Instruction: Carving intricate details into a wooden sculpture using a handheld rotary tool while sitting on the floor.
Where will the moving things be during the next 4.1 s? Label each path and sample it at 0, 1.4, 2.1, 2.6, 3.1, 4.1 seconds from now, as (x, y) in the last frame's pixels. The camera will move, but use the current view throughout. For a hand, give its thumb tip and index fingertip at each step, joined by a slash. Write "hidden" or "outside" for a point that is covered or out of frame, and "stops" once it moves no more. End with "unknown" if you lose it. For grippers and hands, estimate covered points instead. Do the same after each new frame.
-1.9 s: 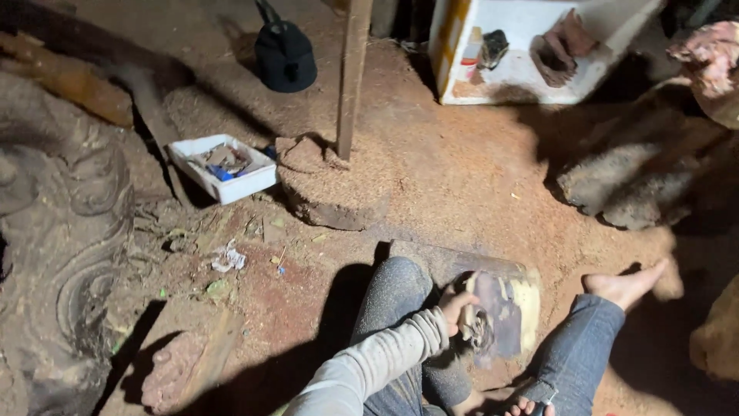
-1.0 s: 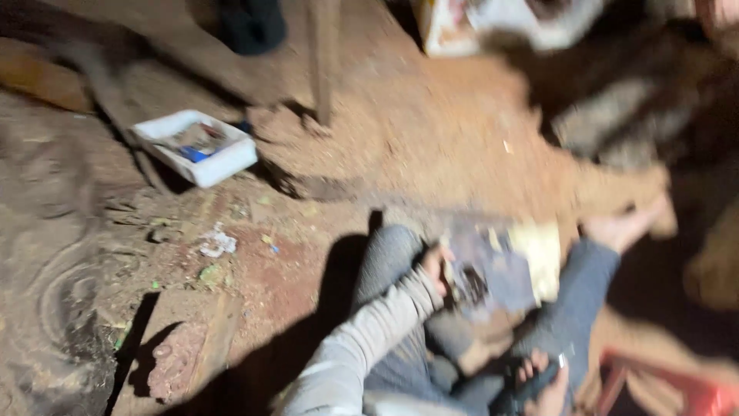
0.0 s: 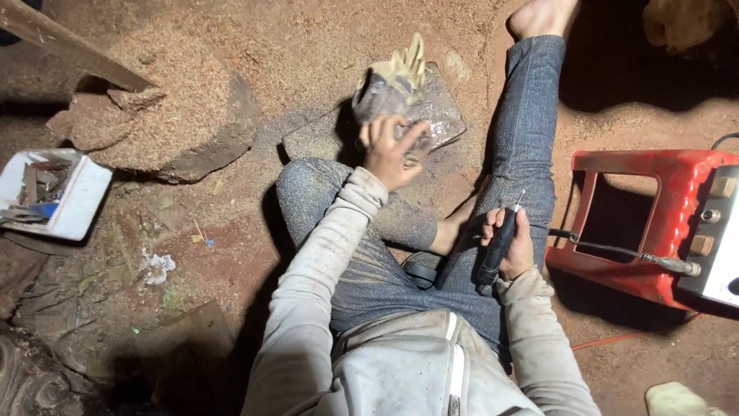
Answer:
carved wooden sculpture with round hollow: (393, 98) (403, 117) stops
black handheld rotary tool: (497, 245) (431, 207) (450, 178) (447, 175) (446, 176) (435, 203)
left hand: (418, 158)/(429, 125) (441, 219)/(418, 191) (468, 208)/(467, 219) (466, 205)/(466, 216) (465, 206)/(465, 217) (459, 209)/(452, 211)
right hand: (524, 209)/(502, 224) (425, 169)/(421, 188) (423, 156)/(439, 162) (420, 154)/(439, 162) (419, 155)/(438, 163) (412, 175)/(427, 185)

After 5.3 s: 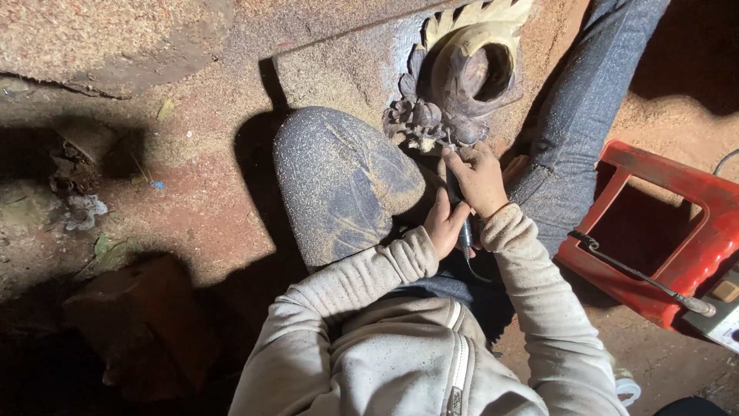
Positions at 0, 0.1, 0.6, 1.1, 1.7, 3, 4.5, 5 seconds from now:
black handheld rotary tool: (456, 199) (457, 199) (455, 195) (456, 195) (455, 194) (468, 197) (443, 204) (441, 204)
left hand: (468, 202)/(460, 199) (469, 205)/(461, 202) (466, 200)/(458, 196) (466, 198)/(459, 196) (465, 195)/(457, 191) (477, 180)/(474, 184) (453, 205)/(446, 208) (450, 205)/(443, 208)

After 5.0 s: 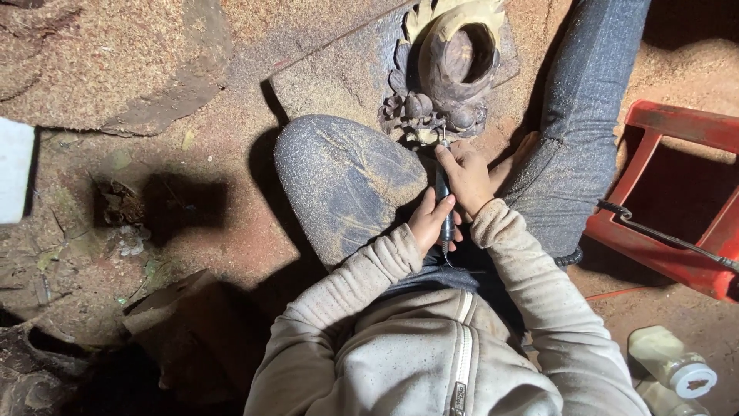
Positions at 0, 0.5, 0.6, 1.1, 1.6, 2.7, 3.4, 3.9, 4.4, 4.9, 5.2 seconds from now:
left hand: (452, 196)/(448, 200) (454, 196)/(451, 202) (454, 196)/(450, 202) (456, 194)/(452, 201) (452, 188)/(450, 196) (449, 192)/(447, 199) (447, 204)/(444, 205) (436, 196)/(437, 195) stops
right hand: (439, 149)/(445, 170) (439, 149)/(444, 171) (439, 148)/(445, 172) (442, 150)/(445, 166) (439, 144)/(445, 165) (437, 149)/(442, 169) (426, 159)/(436, 177) (413, 151)/(427, 168) (415, 148)/(427, 164) stops

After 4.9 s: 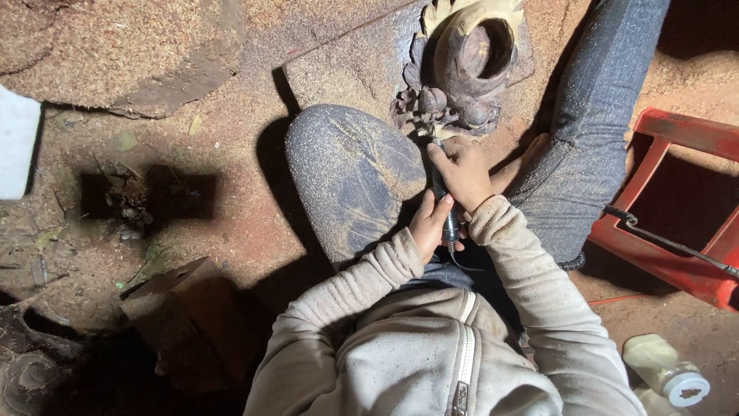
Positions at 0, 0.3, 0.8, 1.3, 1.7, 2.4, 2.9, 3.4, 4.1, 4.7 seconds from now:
carved wooden sculpture with round hollow: (462, 66) (462, 66) (462, 66) (462, 66) (462, 66) (457, 106) (433, 104) (413, 114) (421, 104) (455, 101)
black handheld rotary tool: (442, 191) (445, 188) (442, 190) (442, 196) (497, 235) (503, 233) (494, 228) (493, 251) (493, 248) (520, 264)
left hand: (449, 195)/(450, 197) (451, 192)/(451, 195) (450, 195)/(449, 191) (448, 194)/(446, 189) (490, 244)/(491, 235) (427, 133)/(464, 113) (446, 140)/(439, 121) (443, 122)/(424, 122) (445, 137)/(429, 119) (422, 124)/(412, 87)
right hand: (431, 146)/(442, 165) (432, 145)/(443, 164) (428, 148)/(442, 165) (423, 151)/(439, 164) (510, 195)/(489, 202) (519, 207)/(498, 219) (509, 203)/(489, 211) (511, 220)/(491, 239) (509, 218)/(491, 236) (539, 225)/(517, 240)

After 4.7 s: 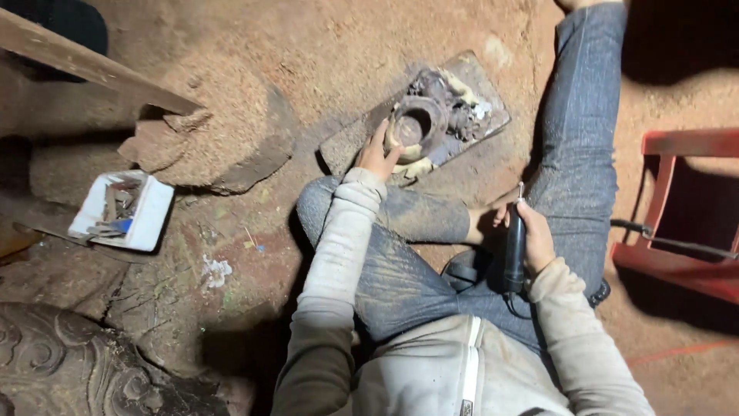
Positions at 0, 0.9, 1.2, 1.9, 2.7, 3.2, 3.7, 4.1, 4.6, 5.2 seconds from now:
carved wooden sculpture with round hollow: (430, 121) (398, 106) stops
black handheld rotary tool: (515, 243) (449, 180) (445, 169) (443, 163) stops
left hand: (400, 144)/(386, 119) (465, 203)/(436, 175) (459, 194)/(433, 167) (459, 191)/(435, 168) (459, 195)/(434, 171) (457, 191)/(433, 168) (457, 185)/(432, 164) (456, 186)/(431, 162) stops
right hand: (520, 200)/(505, 220) (434, 146)/(441, 159) (427, 140)/(442, 149) (427, 139)/(442, 146) (427, 139)/(442, 147) (425, 141)/(440, 148) (424, 139)/(441, 147) (425, 135)/(441, 145) (422, 133)/(438, 143) (429, 136)/(443, 144)

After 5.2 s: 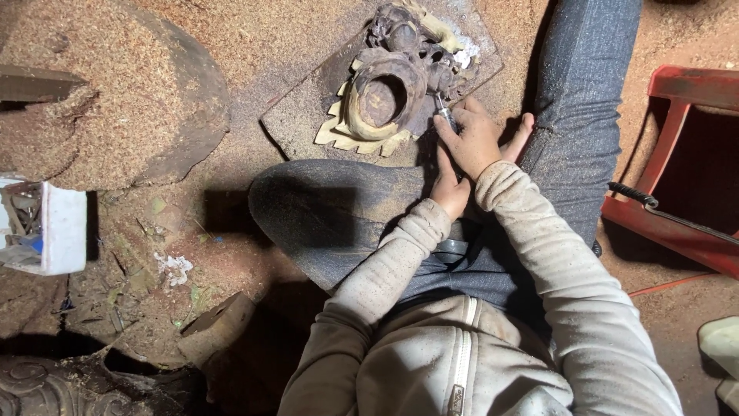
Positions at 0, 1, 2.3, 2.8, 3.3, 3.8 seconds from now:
carved wooden sculpture with round hollow: (394, 80) (394, 80) (414, 89) (398, 76) stops
black handheld rotary tool: (453, 148) (491, 207) (501, 238) (463, 218) (434, 193) (438, 188)
left hand: (468, 178)/(438, 145) (410, 136)/(369, 116) (373, 64)/(387, 52) (374, 102)/(348, 55) (441, 202)/(424, 173) (446, 194)/(427, 167)
right hand: (436, 120)/(452, 128) (492, 160)/(492, 182) (515, 197)/(497, 205) (465, 167)/(452, 185) (423, 157)/(426, 172) (423, 151)/(429, 170)

